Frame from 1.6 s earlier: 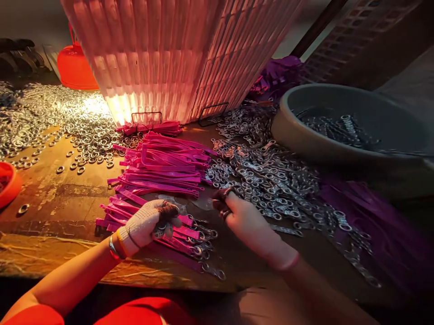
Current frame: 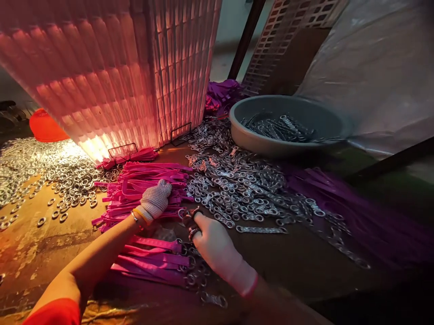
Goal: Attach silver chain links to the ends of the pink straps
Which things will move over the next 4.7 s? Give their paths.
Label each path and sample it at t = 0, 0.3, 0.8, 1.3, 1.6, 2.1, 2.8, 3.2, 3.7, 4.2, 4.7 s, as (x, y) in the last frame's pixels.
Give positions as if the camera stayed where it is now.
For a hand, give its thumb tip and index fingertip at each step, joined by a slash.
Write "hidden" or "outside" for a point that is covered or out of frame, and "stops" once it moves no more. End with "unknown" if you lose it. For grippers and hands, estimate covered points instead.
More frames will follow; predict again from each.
pink strap: hidden (166, 214) (136, 238) (137, 236) (157, 248) (155, 256) hidden hidden hidden hidden hidden
pink strap: hidden hidden hidden hidden hidden hidden hidden hidden hidden (156, 198) (171, 217)
silver chain link: (184, 214) (184, 215) (177, 246) (174, 252) (183, 250) (191, 251) hidden hidden hidden hidden hidden
silver chain link: hidden hidden hidden hidden hidden (216, 216) (180, 246) (173, 254) (170, 247) (182, 221) (184, 216)
right hand: (196, 228)/(189, 228) (196, 233)/(184, 228) (192, 251)/(184, 248) (186, 264)/(182, 257) (189, 259)/(188, 256) (222, 221)/(219, 222) (192, 245)/(180, 236) (190, 265)/(182, 269) (178, 261)/(173, 262) (195, 241)/(188, 236) (197, 236)/(187, 232)

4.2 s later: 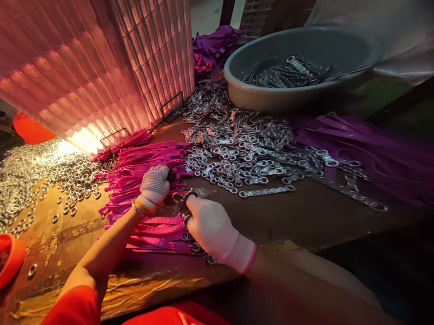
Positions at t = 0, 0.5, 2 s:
pink strap: (153, 181) (166, 196) (160, 227)
silver chain link: (179, 198) (180, 193) (192, 218)
left hand: (168, 179)/(171, 178) (165, 187)/(163, 199) (138, 223)/(139, 218)
right hand: (194, 214)/(187, 211) (194, 209)/(185, 207) (194, 230)/(196, 223)

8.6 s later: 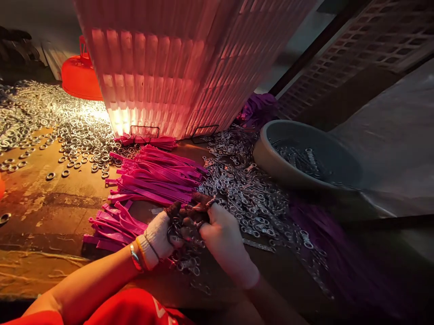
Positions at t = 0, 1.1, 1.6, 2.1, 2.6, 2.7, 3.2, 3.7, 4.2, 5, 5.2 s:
pink strap: hidden (172, 192) (179, 204) (160, 207) (156, 207) (159, 208) (158, 205) (158, 209) (160, 221) hidden hidden
silver chain link: (192, 213) (206, 203) (196, 217) (193, 226) (185, 230) (186, 228) (188, 225) (182, 236) (204, 234) hidden hidden
silver chain link: hidden hidden hidden hidden hidden hidden hidden hidden (215, 201) (188, 243) (174, 254)
handful of metal rings: (176, 231) hidden (163, 219) (167, 244) (160, 246) (160, 247) (164, 240) (159, 246) (153, 252) (161, 251) (153, 249)
left hand: (186, 207)/(188, 215) (181, 214)/(183, 209) (177, 205)/(175, 204) (185, 223)/(175, 233) (179, 223)/(169, 235) (179, 225)/(170, 235) (180, 231)/(178, 238) (166, 239)/(171, 245) (174, 229)/(174, 246) (181, 239)/(184, 237) (169, 228)/(173, 230)
right hand: (199, 219)/(186, 200) (209, 219)/(205, 220) (203, 231)/(190, 224) (193, 237)/(187, 237) (189, 241)/(184, 240) (191, 243)/(184, 240) (197, 238)/(187, 230) (186, 253)/(185, 251) (223, 210)/(218, 206) (201, 252)/(188, 242) (177, 263)/(174, 264)

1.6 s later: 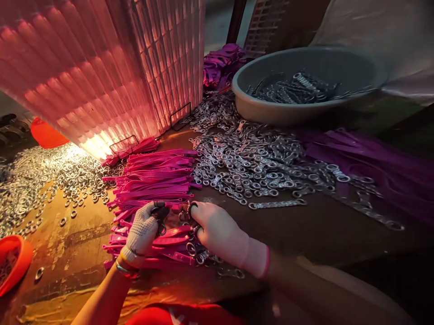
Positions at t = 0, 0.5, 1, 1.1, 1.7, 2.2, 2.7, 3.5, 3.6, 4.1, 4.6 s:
pink strap: (166, 208) (143, 220) (142, 221) (145, 221) (145, 218) (150, 220) (155, 231) hidden hidden hidden hidden
silver chain link: (185, 213) (178, 226) (175, 232) (176, 230) (179, 225) (181, 238) (200, 227) hidden hidden hidden hidden
silver chain link: hidden hidden hidden hidden hidden hidden (215, 184) (197, 240) (189, 256) (191, 257) (184, 244)
handful of metal rings: (160, 227) (166, 253) (163, 256) (163, 257) (167, 248) (161, 256) (155, 266) (167, 260) (158, 261) (153, 279) (164, 281)
left hand: (168, 208)/(168, 207) (175, 224)/(173, 238) (172, 226)/(170, 241) (173, 228)/(171, 241) (179, 233)/(181, 240) (170, 246)/(177, 250) (167, 234)/(178, 251) (181, 241)/(186, 237) (165, 234)/(173, 235) (159, 250)/(170, 254) (176, 252)/(183, 261)
right hand: (203, 223)/(191, 220) (193, 234)/(190, 235) (192, 239)/(188, 239) (194, 241)/(188, 239) (199, 233)/(189, 227) (197, 252)/(198, 250) (225, 190)/(220, 188) (211, 245)/(197, 239) (194, 265)/(193, 267) (194, 262)/(199, 267) (178, 250)/(181, 240)

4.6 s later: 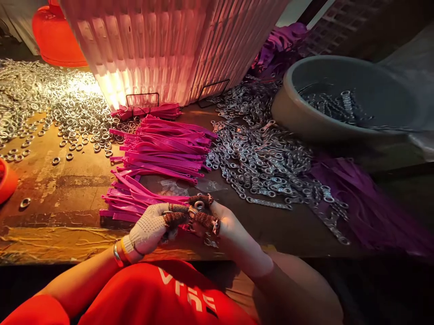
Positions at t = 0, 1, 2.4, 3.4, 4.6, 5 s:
pink strap: hidden hidden (150, 181) (158, 186) stops
silver chain link: (195, 209) (193, 210) (196, 198) (187, 209) (205, 201) hidden
left hand: (186, 213)/(186, 222) (187, 209)/(183, 213) (190, 195)/(178, 208) (178, 214)/(181, 220) (185, 206)/(201, 219) (192, 212)/(203, 229)
right hand: (193, 212)/(190, 204) (193, 224)/(192, 221) (204, 217)/(195, 212) (191, 222)/(189, 220) (243, 182)/(244, 181) (247, 190)/(234, 182)

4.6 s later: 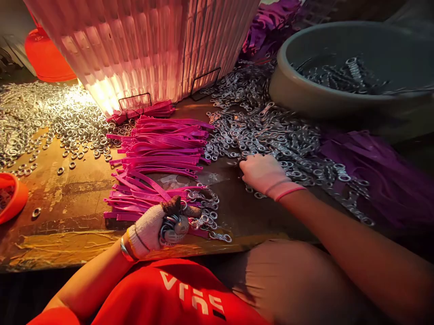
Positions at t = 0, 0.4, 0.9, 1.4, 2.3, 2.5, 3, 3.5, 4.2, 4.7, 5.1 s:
pink strap: hidden hidden hidden hidden (177, 198) (151, 186) stops
silver chain link: (240, 162) (239, 169) (190, 215) (187, 210) (194, 184) (191, 181) (187, 190) (188, 195) (194, 202) hidden hidden
silver chain link: hidden (234, 174) (234, 174) (234, 174) (234, 174) (234, 174) (234, 174) (234, 174) (234, 174) (234, 170) (191, 195)
handful of metal rings: (170, 230) (173, 233) (170, 233) hidden hidden hidden hidden hidden hidden (173, 212) (174, 212)
left hand: (182, 200)/(200, 213) (189, 206)/(202, 222) (190, 211)/(190, 218) (188, 207)/(180, 217) (166, 190)/(174, 188) (181, 190)/(192, 180) (182, 186)/(175, 198) (178, 205)/(187, 206) (181, 208)/(197, 206) (190, 196)/(200, 186) (191, 193)/(199, 192)
right hand: (244, 171)/(246, 171) (247, 179)/(233, 172) (201, 218)/(192, 215) (198, 218)/(194, 218) (199, 186)/(194, 187) (190, 184)/(185, 187) (202, 204)/(192, 204) (205, 204)/(196, 202) (203, 215)/(204, 216) (237, 176)/(234, 176) (187, 196)/(179, 190)

